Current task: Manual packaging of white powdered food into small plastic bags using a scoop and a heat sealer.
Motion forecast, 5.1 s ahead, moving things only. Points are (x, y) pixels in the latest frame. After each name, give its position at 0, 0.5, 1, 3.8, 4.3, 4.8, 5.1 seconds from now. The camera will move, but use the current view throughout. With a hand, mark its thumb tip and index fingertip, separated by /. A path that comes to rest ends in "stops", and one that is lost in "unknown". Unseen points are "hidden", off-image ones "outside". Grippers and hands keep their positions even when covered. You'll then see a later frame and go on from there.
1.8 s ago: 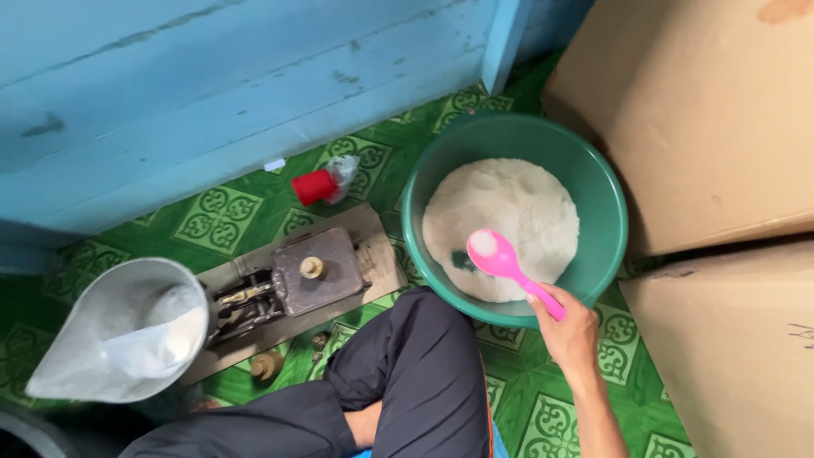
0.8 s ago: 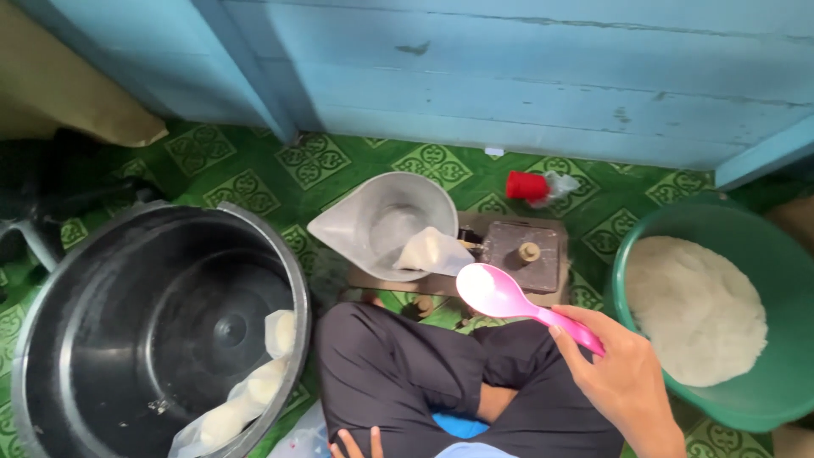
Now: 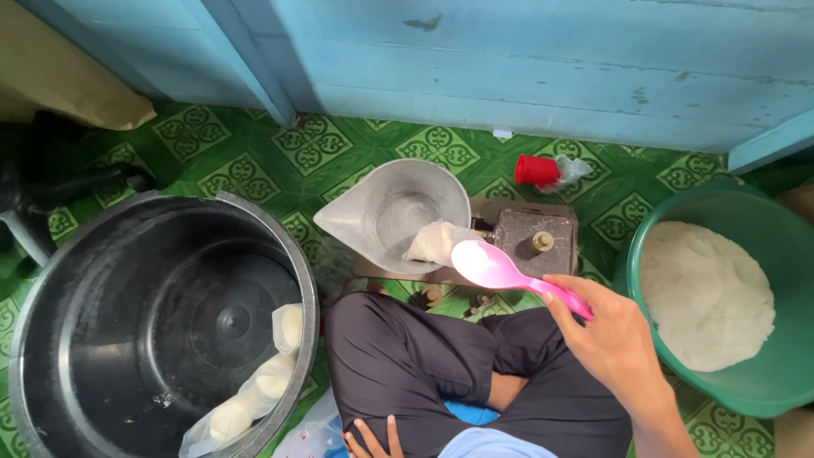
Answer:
pink plastic spoon: (516, 279) (510, 261) (486, 250) (750, 302) (762, 292) (695, 310) (584, 301)
left hand: (388, 431)/(392, 415) (429, 441)/(392, 413) (387, 433)/(392, 415) unknown
right hand: (548, 302)/(552, 282) (543, 278)/(545, 260) (516, 259)/(520, 251) (751, 336)/(760, 324) (773, 328)/(787, 313) (738, 350)/(745, 321) (628, 332)/(624, 305)

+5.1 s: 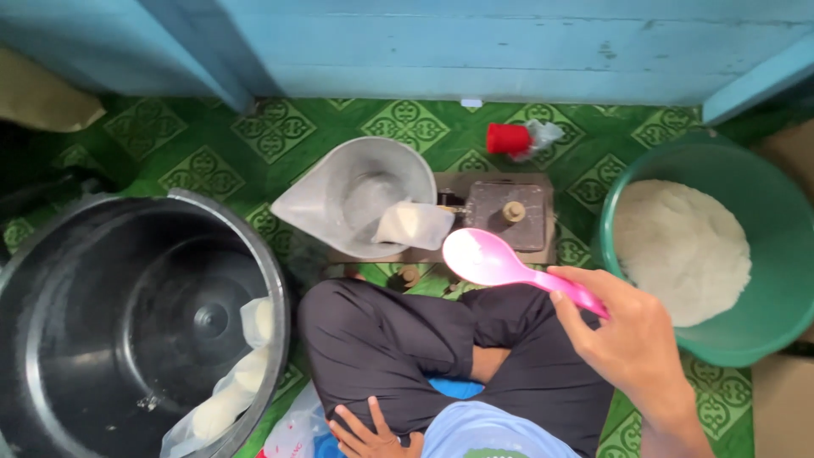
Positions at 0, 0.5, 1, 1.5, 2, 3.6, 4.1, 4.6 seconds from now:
pink plastic spoon: (519, 272) (477, 248) (456, 233) (437, 227) (418, 229) (645, 272) (666, 259) (644, 284)
right hand: (561, 300)/(556, 274) (512, 268)/(509, 243) (486, 244)/(491, 225) (458, 239)/(464, 220) (455, 258)/(441, 230) (639, 281)/(647, 268) (651, 260)/(663, 247) (471, 249)/(478, 220)

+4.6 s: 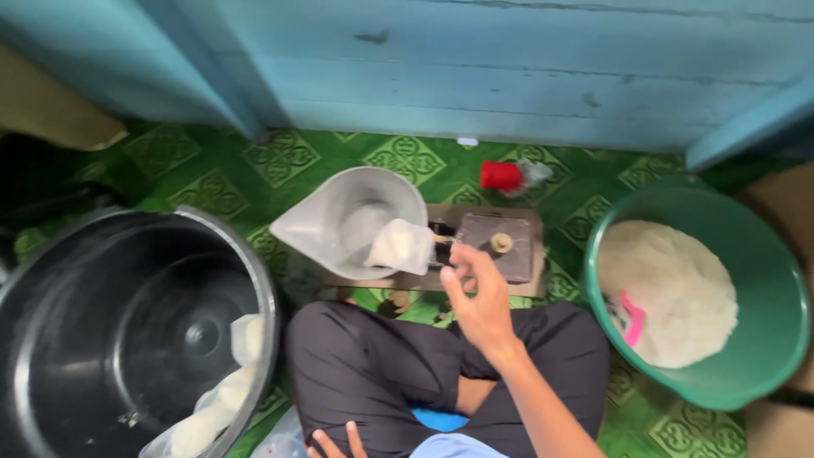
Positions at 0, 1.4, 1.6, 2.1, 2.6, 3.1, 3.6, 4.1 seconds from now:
small clear plastic bag of white powder: (402, 247) (382, 292) (382, 296) (367, 263) (368, 214) (381, 245) (396, 253) (393, 252)
left hand: (354, 425)/(352, 422) (403, 353)/(374, 314) (397, 363)/(370, 325) (348, 328)/(309, 243) (331, 219)/(327, 217) (351, 249)/(351, 246) (373, 257)/(372, 248) (374, 264)/(363, 248)
right hand: (446, 278)/(453, 250) (373, 238)/(382, 234) (381, 237)/(392, 238) (354, 226)/(343, 228) (372, 183)/(365, 182) (399, 227)/(390, 224) (406, 242)/(413, 223) (417, 239)/(418, 229)

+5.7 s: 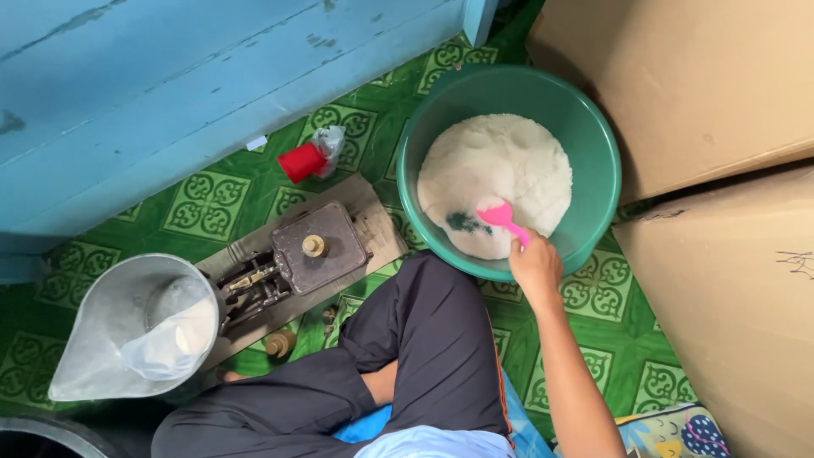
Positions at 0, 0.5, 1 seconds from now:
pink plastic spoon: (505, 221) (518, 226) (489, 232)
right hand: (516, 239)/(521, 235) (528, 261)/(536, 246) (519, 261)/(523, 242)

